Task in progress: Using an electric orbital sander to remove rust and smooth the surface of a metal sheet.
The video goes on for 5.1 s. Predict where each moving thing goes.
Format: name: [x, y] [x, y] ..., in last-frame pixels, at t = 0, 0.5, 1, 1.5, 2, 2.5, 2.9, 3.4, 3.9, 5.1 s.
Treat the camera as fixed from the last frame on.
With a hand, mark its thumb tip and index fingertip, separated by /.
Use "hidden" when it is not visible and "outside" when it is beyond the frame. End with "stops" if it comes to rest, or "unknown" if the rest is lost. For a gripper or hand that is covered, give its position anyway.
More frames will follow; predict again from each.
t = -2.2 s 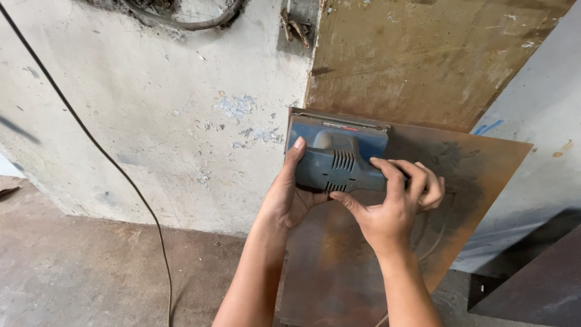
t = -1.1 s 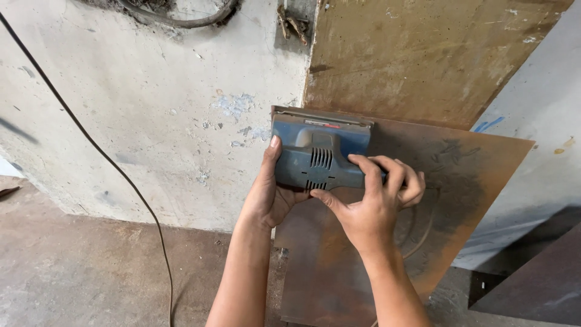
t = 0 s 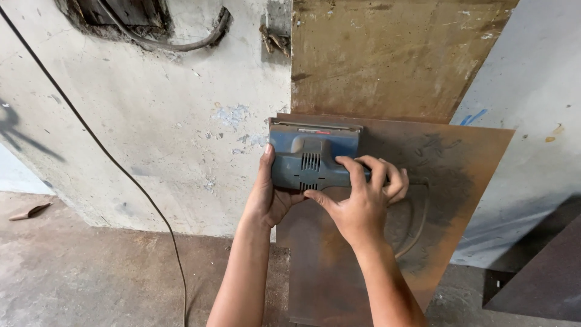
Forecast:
blue electric orbital sander: [314, 159] [317, 162] [316, 158] [313, 160] [311, 157] [305, 162] [306, 160] [311, 160] [312, 172] [314, 199]
left hand: [268, 140]/[300, 154] [272, 143]/[295, 156] [270, 136]/[297, 150] [268, 137]/[294, 154] [263, 136]/[293, 151] [260, 141]/[286, 157] [262, 140]/[287, 155] [266, 140]/[292, 153] [270, 151]/[294, 165] [273, 188]/[296, 192]
right hand: [305, 193]/[340, 159] [306, 198]/[341, 162] [306, 193]/[342, 157] [301, 196]/[339, 164] [302, 191]/[338, 157] [294, 199]/[331, 167] [296, 198]/[332, 162] [301, 196]/[337, 161] [304, 209]/[337, 174] [310, 238]/[339, 200]

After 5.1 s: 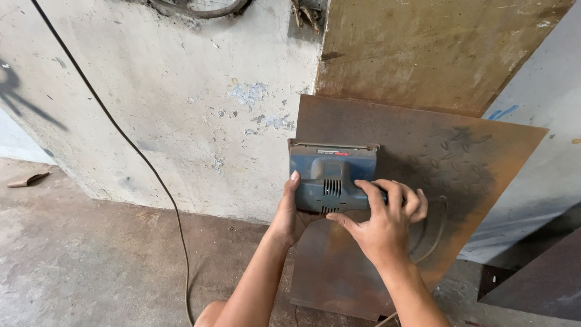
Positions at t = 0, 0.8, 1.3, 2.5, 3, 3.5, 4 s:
blue electric orbital sander: [333, 181] [333, 197] [332, 207] [329, 221] [330, 225] [327, 228] [323, 230]
left hand: [293, 167]/[312, 173] [299, 189]/[317, 189] [297, 201]/[318, 199] [295, 217]/[314, 215] [297, 223]/[317, 221] [294, 226]/[312, 223] [290, 228]/[312, 223]
right hand: [327, 219]/[359, 183] [327, 234]/[361, 202] [326, 243]/[359, 211] [322, 256]/[353, 227] [323, 261]/[354, 231] [319, 263]/[349, 234] [316, 264]/[346, 235]

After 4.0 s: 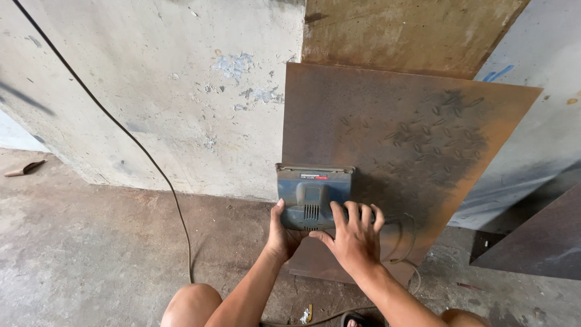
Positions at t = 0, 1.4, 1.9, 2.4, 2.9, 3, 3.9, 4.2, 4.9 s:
blue electric orbital sander: [314, 201] [312, 206] [311, 208] [311, 210] [312, 212] [312, 213] [314, 220] [315, 222] [314, 227]
left hand: [281, 200]/[304, 195] [279, 207]/[302, 204] [281, 208]/[302, 206] [282, 211]/[300, 210] [284, 214]/[303, 213] [284, 214]/[303, 214] [286, 221]/[305, 220] [286, 222]/[306, 221] [286, 226]/[305, 227]
right hand: [308, 234]/[337, 205] [306, 241]/[333, 211] [306, 243]/[332, 213] [306, 245]/[332, 216] [307, 247]/[333, 218] [307, 248]/[333, 218] [311, 255]/[334, 224] [311, 256]/[334, 226] [315, 262]/[333, 229]

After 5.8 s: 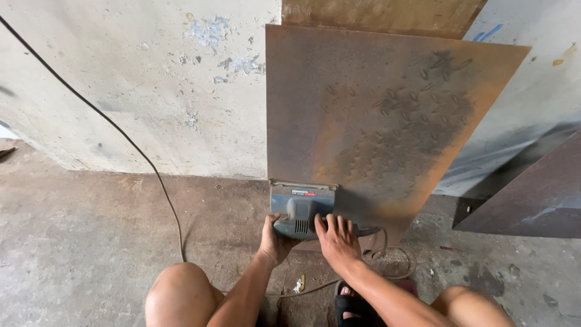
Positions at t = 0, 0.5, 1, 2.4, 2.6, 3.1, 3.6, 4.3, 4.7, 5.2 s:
blue electric orbital sander: [303, 213] [304, 242] [306, 211] [306, 122] [306, 121] [310, 123] [305, 128] [310, 126] [316, 124] [315, 123]
left hand: [277, 213]/[295, 215] [280, 251]/[299, 243] [273, 222]/[292, 220] [295, 139]/[294, 140] [298, 138]/[297, 139] [294, 134]/[304, 138] [278, 142]/[292, 134] [282, 142]/[291, 134] [295, 139]/[300, 134] [297, 136]/[303, 133]
right hand: [338, 244]/[319, 216] [338, 257]/[317, 239] [326, 247]/[325, 212] [314, 154]/[331, 131] [319, 152]/[333, 130] [331, 159]/[335, 130] [330, 157]/[328, 130] [333, 145]/[321, 117] [337, 156]/[327, 117] [338, 156]/[325, 115]

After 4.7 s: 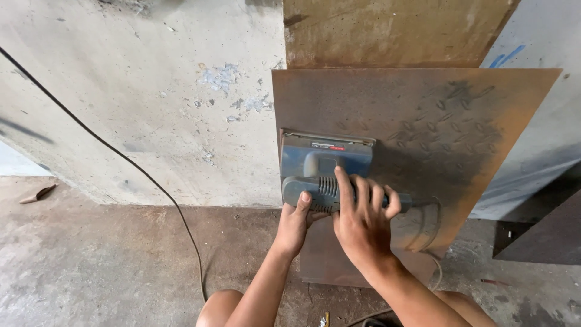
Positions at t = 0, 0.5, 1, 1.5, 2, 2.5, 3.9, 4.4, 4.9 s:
blue electric orbital sander: [327, 173] [325, 172] [321, 173] [319, 173] [323, 171] [322, 172] [317, 179] [316, 184] [319, 186]
left hand: [305, 190]/[311, 180] [307, 188]/[314, 179] [300, 189]/[307, 183] [299, 191]/[306, 182] [306, 191]/[314, 178] [304, 188]/[311, 177] [301, 197]/[304, 188] [300, 203]/[312, 203] [302, 201]/[316, 197]
right hand: [352, 207]/[337, 169] [353, 206]/[335, 167] [345, 207]/[329, 168] [343, 207]/[326, 170] [349, 206]/[333, 168] [348, 208]/[332, 170] [339, 217]/[327, 179] [336, 221]/[322, 185] [342, 221]/[327, 183]

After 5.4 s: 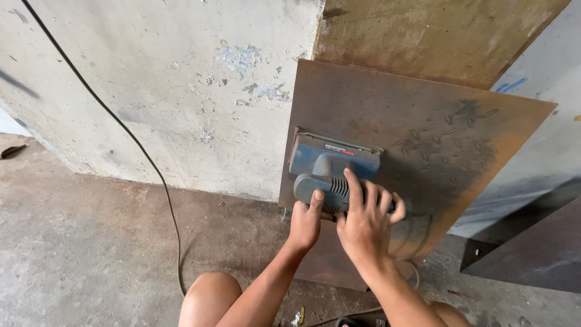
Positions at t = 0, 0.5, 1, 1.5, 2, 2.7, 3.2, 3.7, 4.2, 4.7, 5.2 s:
blue electric orbital sander: [336, 174] [331, 174] [329, 167] [325, 161] [322, 162] [318, 157] [323, 142] [329, 143] [328, 139] [336, 144] [328, 143]
left hand: [322, 183]/[333, 207] [314, 186]/[318, 183] [313, 180]/[314, 174] [305, 176]/[308, 169] [304, 173]/[308, 167] [312, 172]/[316, 177] [310, 153]/[316, 161] [320, 154]/[323, 164] [320, 150]/[320, 159] [332, 157]/[331, 170] [317, 154]/[320, 165]
right hand: [348, 215]/[348, 174] [346, 211]/[342, 171] [343, 200]/[337, 163] [341, 193]/[333, 157] [339, 190]/[328, 158] [332, 197]/[340, 153] [339, 185]/[340, 136] [343, 184]/[341, 137] [341, 180]/[337, 133] [350, 187]/[351, 141] [339, 181]/[338, 139]

